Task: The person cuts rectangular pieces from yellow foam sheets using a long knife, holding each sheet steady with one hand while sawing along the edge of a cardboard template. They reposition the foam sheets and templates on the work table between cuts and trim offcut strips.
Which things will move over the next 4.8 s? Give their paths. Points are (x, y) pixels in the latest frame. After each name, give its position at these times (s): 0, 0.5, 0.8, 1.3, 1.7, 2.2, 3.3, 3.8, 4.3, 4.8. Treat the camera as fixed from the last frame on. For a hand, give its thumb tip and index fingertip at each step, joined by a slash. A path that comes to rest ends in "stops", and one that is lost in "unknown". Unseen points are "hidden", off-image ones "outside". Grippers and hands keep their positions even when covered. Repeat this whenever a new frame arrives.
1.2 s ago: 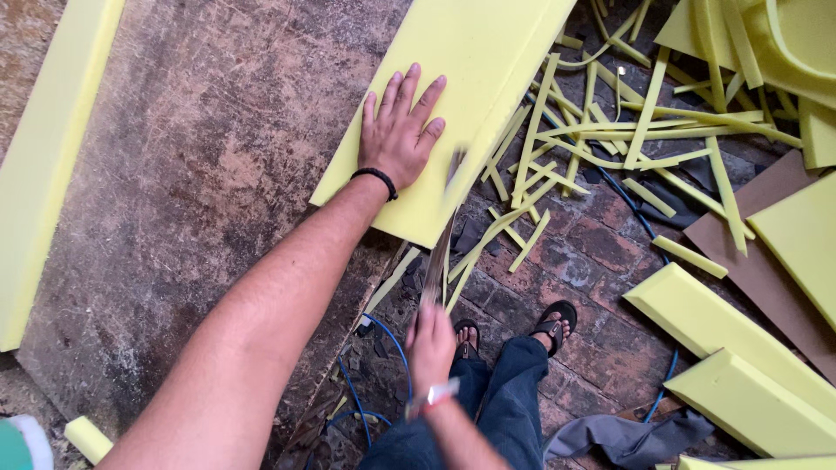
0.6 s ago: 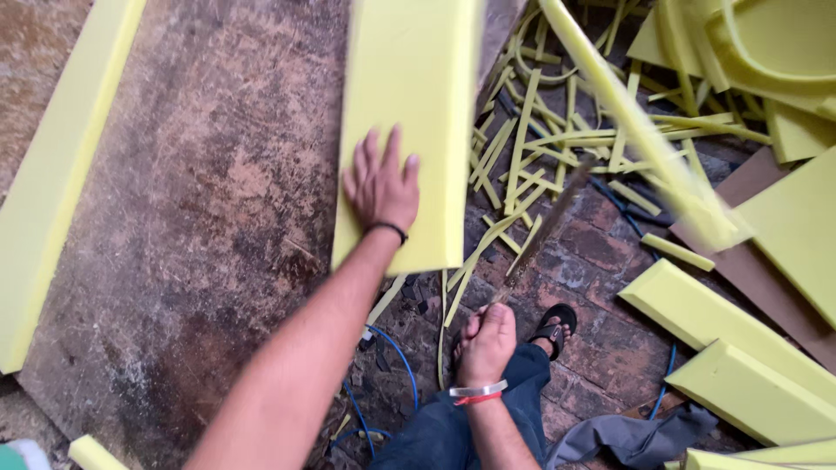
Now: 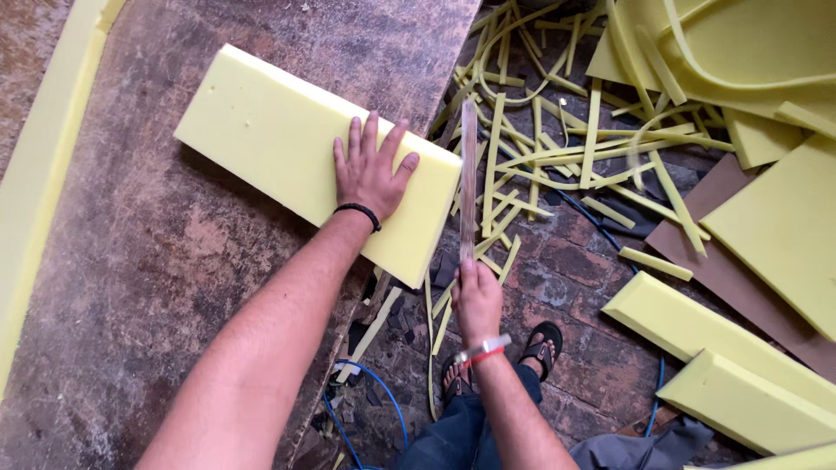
yellow rectangular foam slab: (320, 163) (317, 159) (323, 157) (323, 167) (379, 297) (388, 239) (406, 188) (400, 156) stops
long knife: (468, 189) (448, 179) (432, 266) (443, 260) (502, 141) (484, 71) (444, 215) (457, 161) (448, 163) (430, 165)
left hand: (416, 157)/(403, 123) (412, 151)/(399, 118) (416, 145)/(403, 114) (421, 148)/(400, 126) (412, 218)/(394, 169) (411, 149)/(388, 103) (406, 103)/(383, 68) (410, 194)/(391, 148) (411, 194)/(393, 149) (409, 185)/(394, 144)
right hand: (470, 258)/(459, 273) (444, 273)/(433, 293) (428, 326)/(415, 337) (426, 350)/(411, 361) (484, 218)/(470, 238) (480, 151)/(467, 171) (452, 283)/(444, 302) (458, 216)/(447, 227) (452, 232)/(441, 245) (434, 268)/(427, 284)

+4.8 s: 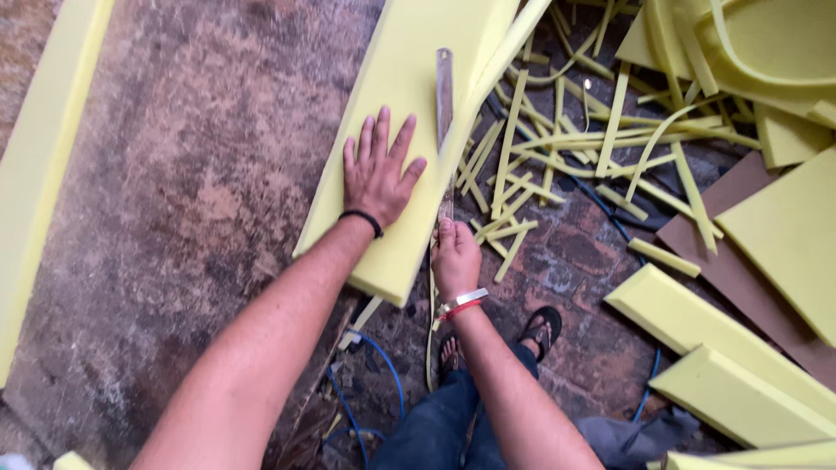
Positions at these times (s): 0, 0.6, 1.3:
yellow rectangular foam slab: (411, 124) (423, 133) (443, 123)
long knife: (445, 141) (408, 328) (638, 347)
left hand: (423, 161)/(410, 117) (402, 119)/(413, 91) (398, 231)/(327, 174)
right hand: (442, 247)/(434, 263) (405, 372)/(393, 383) (601, 412)/(584, 414)

